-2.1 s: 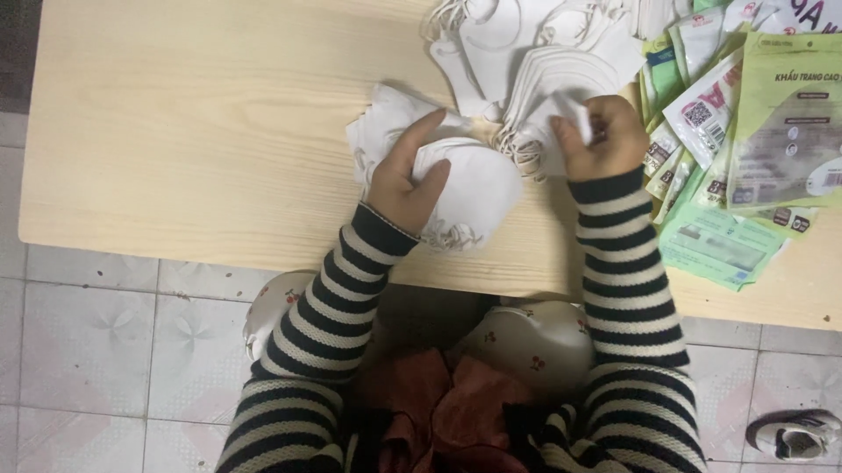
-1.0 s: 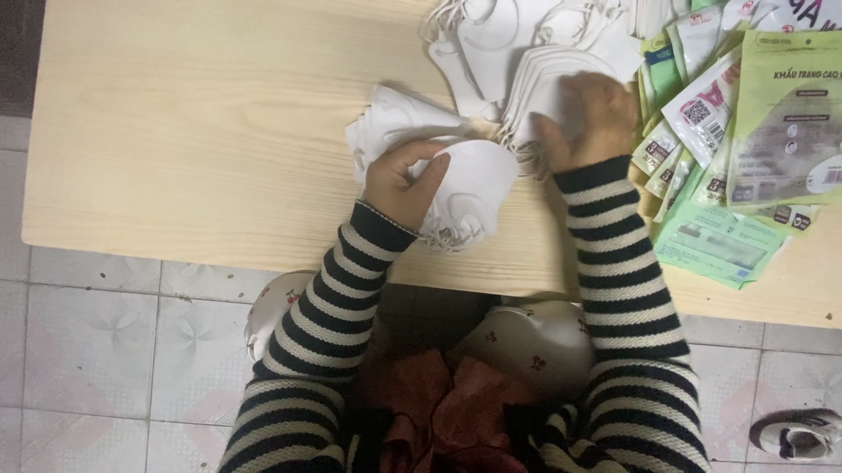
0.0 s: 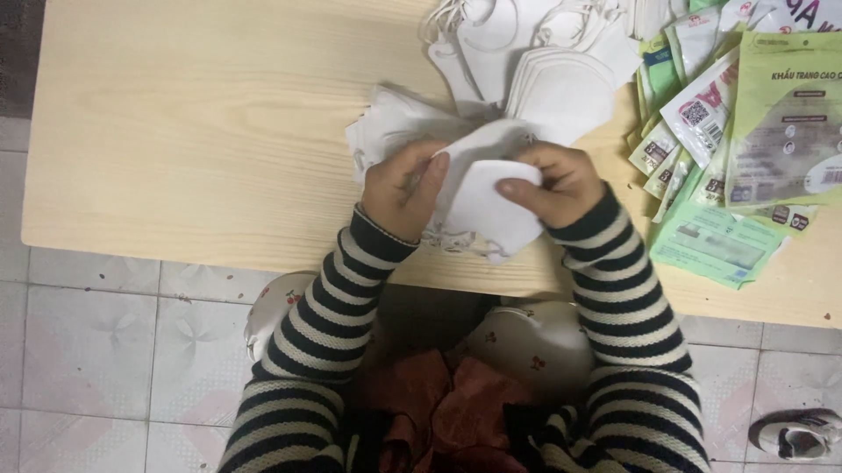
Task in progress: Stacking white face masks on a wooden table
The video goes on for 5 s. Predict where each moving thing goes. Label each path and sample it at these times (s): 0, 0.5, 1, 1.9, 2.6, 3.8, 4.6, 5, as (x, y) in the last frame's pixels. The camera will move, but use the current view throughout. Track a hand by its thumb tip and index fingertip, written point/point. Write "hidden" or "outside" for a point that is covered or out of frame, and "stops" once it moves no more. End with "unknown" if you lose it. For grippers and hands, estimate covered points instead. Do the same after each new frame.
small stack of white face masks: (467, 164) (464, 196) (471, 193) (464, 191) (456, 182) (453, 177) (470, 189) (472, 189)
white face mask: (493, 205) (477, 204) (475, 196) hidden hidden hidden hidden hidden
white face mask: (563, 100) (563, 100) (563, 100) (537, 154) (491, 195) (499, 181) (471, 190) hidden
left hand: (445, 156)/(454, 145) (452, 165)/(467, 151) (448, 164)/(458, 157) (437, 155)/(449, 143) (430, 146)/(448, 144) (429, 140)/(442, 140) (441, 169)/(456, 128) (445, 165)/(458, 157)
right hand: (498, 185)/(508, 182) (475, 178)/(482, 179) (535, 116)/(587, 52) (543, 141)/(546, 120) (490, 161)/(491, 159) (509, 146)/(515, 148) (540, 98)/(578, 48) (592, 82)/(606, 69)

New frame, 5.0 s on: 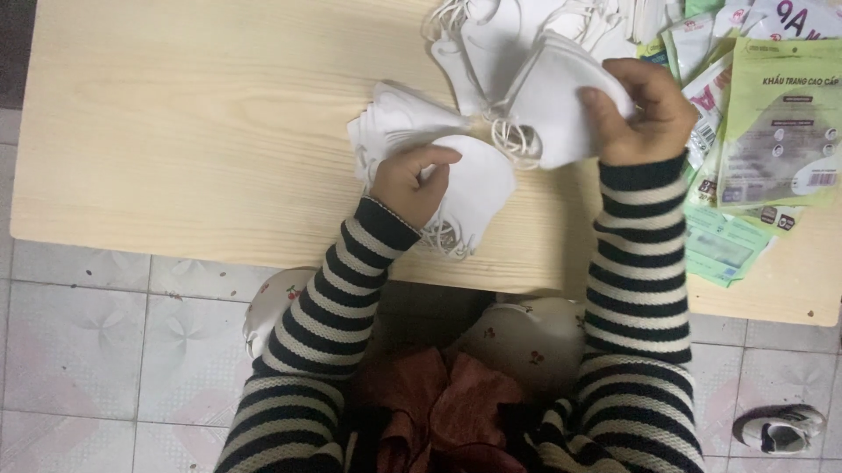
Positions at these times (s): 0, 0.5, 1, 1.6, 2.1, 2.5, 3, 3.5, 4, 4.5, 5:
small stack of white face masks: (471, 189) (450, 184) (449, 182) (457, 185) (455, 184) (466, 186) (350, 105) (312, 91) (392, 117) (451, 170) (447, 152)
fanned pile of white face masks: (395, 126) (395, 126) (395, 126) (395, 126) (395, 126) (395, 126) (432, 179) (413, 175) (517, 95) (530, 104) (530, 104)
bunch of white face masks: (563, 105) (493, 189) (489, 182) (485, 189) (523, 154) (473, 187) hidden hidden hidden hidden hidden
white face mask: hidden hidden hidden hidden hidden hidden hidden hidden hidden (541, 152) (526, 194)
left hand: (444, 165)/(457, 158) (433, 128)/(458, 151) (431, 144)/(443, 159) (445, 138)/(458, 143) (437, 159)/(441, 144) (460, 152)/(460, 144) (314, 104)/(313, 80) (262, 90)/(276, 83) (361, 106)/(363, 111) (424, 137)/(441, 150) (423, 138)/(439, 153)
right hand: (591, 85)/(605, 74) (516, 152)/(523, 143) (502, 148)/(513, 137) (502, 150)/(510, 138) (568, 112)/(572, 106) (484, 144)/(487, 137) (434, 200)/(446, 110) (394, 201)/(411, 110) (507, 112)/(602, 20) (532, 133)/(557, 101) (545, 158)/(554, 148)

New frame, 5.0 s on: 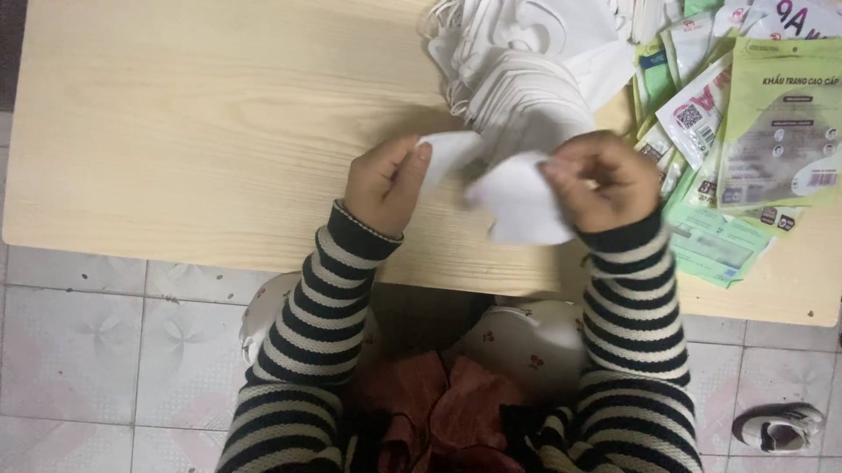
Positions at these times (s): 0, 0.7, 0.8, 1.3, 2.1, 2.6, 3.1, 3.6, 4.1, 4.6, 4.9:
small stack of white face masks: (445, 158) (463, 206) (464, 190) (450, 178) (460, 205) (449, 179) (446, 175) (443, 173) stops
white face mask: (524, 200) (476, 210) (467, 190) hidden hidden hidden hidden hidden hidden hidden hidden
white face mask: hidden hidden hidden (539, 154) (468, 207) (449, 181) hidden hidden hidden hidden hidden
white face mask: hidden hidden hidden hidden hidden (530, 162) (530, 157) (526, 161) (520, 163) (511, 170) (507, 170)
left hand: (420, 144)/(436, 158) (449, 175)/(474, 173) (448, 165)/(464, 174) (428, 157)/(442, 168) (440, 166)/(465, 159) (422, 155)/(440, 145) (421, 147)/(439, 137) stops
right hand: (543, 163)/(552, 154) (482, 174)/(486, 165) (522, 141)/(530, 139) (541, 135)/(560, 121) (467, 188)/(480, 179) (524, 137)/(546, 116) (528, 129)/(552, 127) (525, 130)/(545, 114) (536, 124)/(548, 133) (520, 136)/(534, 127) (521, 133)/(533, 124)

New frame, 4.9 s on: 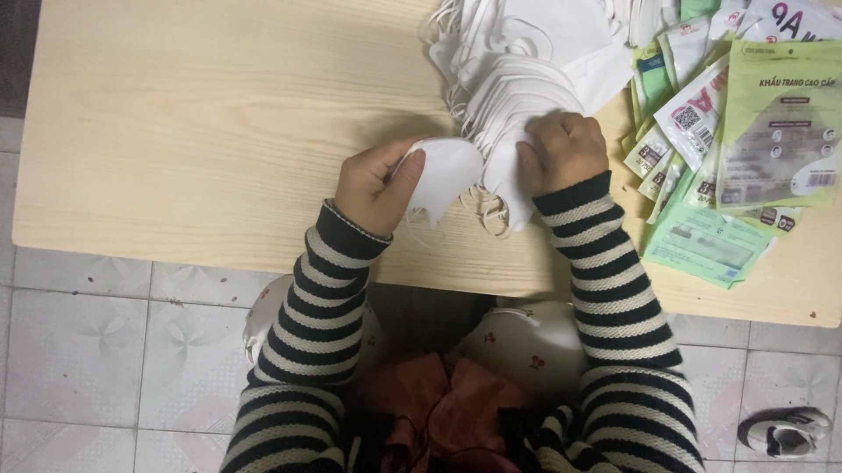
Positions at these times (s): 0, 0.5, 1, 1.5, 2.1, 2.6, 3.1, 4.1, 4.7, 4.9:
small stack of white face masks: (441, 175) (441, 175) (439, 174) (433, 165) (443, 207) (454, 218) (445, 199) (435, 171) (432, 170) (443, 185)
white face mask: (508, 173) (507, 174) (505, 174) (501, 177) (469, 239) (460, 227) (458, 218) (438, 176) hidden hidden
white face mask: hidden hidden hidden hidden hidden hidden hidden (513, 182) (508, 198) (480, 237)
left hand: (419, 146)/(436, 140) (417, 150)/(434, 142) (419, 147)/(437, 139) (412, 144)/(425, 134) (443, 170)/(460, 165) (443, 164)/(455, 170) (434, 156)/(449, 156) (407, 150)/(419, 133) (405, 147)/(418, 131) (423, 165)/(434, 151)
right hand: (520, 136)/(532, 128) (516, 144)/(530, 128) (519, 143)/(533, 130) (527, 139)/(531, 143) (471, 187)/(471, 179) (447, 193)/(464, 165) (470, 190)/(491, 187) (521, 165)/(538, 134) (511, 177)/(513, 165) (487, 222)/(483, 212)

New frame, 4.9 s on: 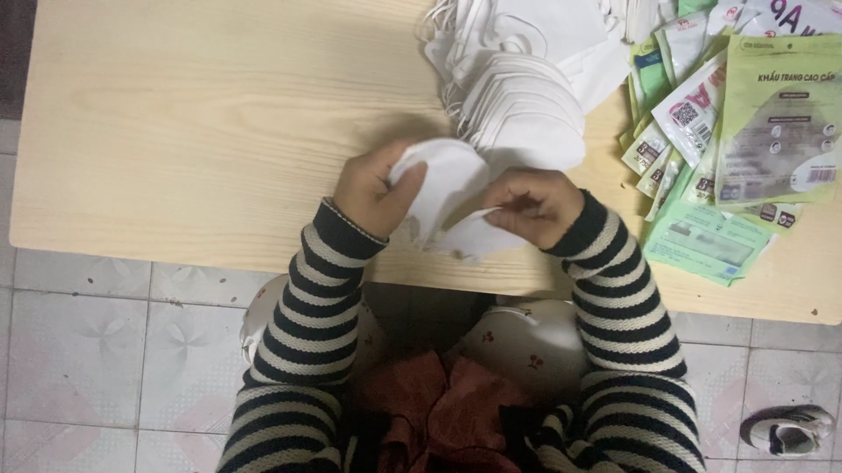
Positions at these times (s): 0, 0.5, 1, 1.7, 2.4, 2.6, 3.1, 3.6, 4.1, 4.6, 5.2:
small stack of white face masks: (441, 181) (453, 207) (453, 192) (446, 186) (451, 196) (456, 198) (457, 197) (455, 196) (433, 183) (451, 209) (457, 203)
white face mask: (479, 234) (466, 223) (455, 200) hidden hidden hidden hidden hidden hidden hidden hidden
white face mask: hidden hidden (531, 143) (535, 146) (461, 207) (463, 206) (464, 205) (463, 204) hidden hidden hidden
white face mask: hidden hidden hidden hidden hidden hidden (527, 145) (523, 148) (498, 202) (464, 222) (462, 210)
left hand: (420, 161)/(431, 148) (454, 189)/(459, 185) (437, 166)/(447, 151) (430, 164)/(439, 145) (442, 165)/(447, 155) (440, 164)/(444, 150) (437, 163)/(443, 147) (439, 165)/(446, 148) (424, 160)/(435, 140) (442, 183)/(447, 160) (443, 177)/(449, 155)
right hand: (485, 219)/(481, 209) (461, 190)/(465, 181) (530, 145)/(553, 114) (553, 124)/(566, 125) (465, 178)/(473, 172) (511, 132)/(540, 129) (531, 134)/(553, 116) (514, 139)/(533, 134) (516, 158)/(534, 147) (462, 180)/(472, 172) (514, 141)/(541, 116)

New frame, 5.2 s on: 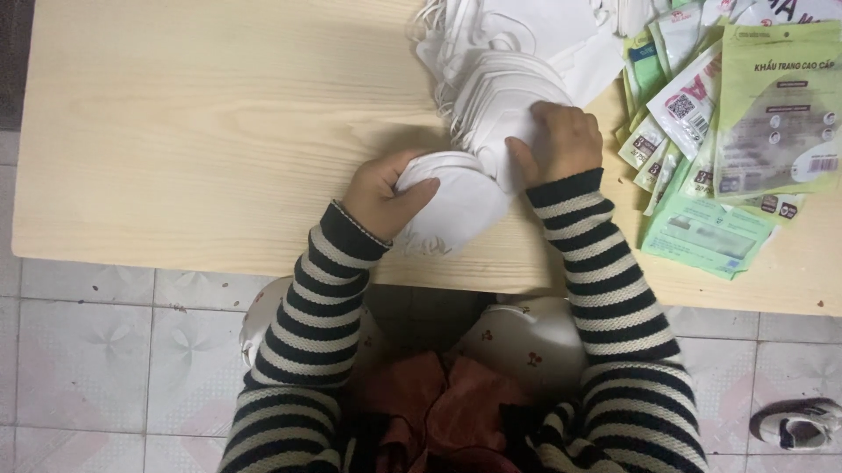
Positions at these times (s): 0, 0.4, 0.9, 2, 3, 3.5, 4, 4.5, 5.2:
white face mask: (521, 134) (529, 132) (469, 210) (453, 197) hidden hidden hidden hidden hidden
white face mask: hidden hidden (526, 115) (516, 123) (453, 212) (452, 208) hidden hidden hidden
white face mask: hidden hidden hidden hidden (519, 121) (519, 121) (534, 139) (461, 213) (458, 208)
left hand: (438, 175)/(444, 153) (425, 167)/(432, 144) (431, 169)/(436, 146) (419, 173)/(438, 173) (438, 169)/(446, 167) (440, 171)/(447, 170) (428, 154)/(441, 158) (430, 160)/(446, 168) (438, 171)/(452, 175)
right hand: (510, 137)/(537, 111) (559, 118)/(566, 117) (465, 171)/(470, 164) (511, 125)/(542, 90) (449, 180)/(459, 173) (495, 126)/(529, 106) (565, 126)/(576, 123) (466, 182)/(475, 181) (509, 134)/(546, 81)

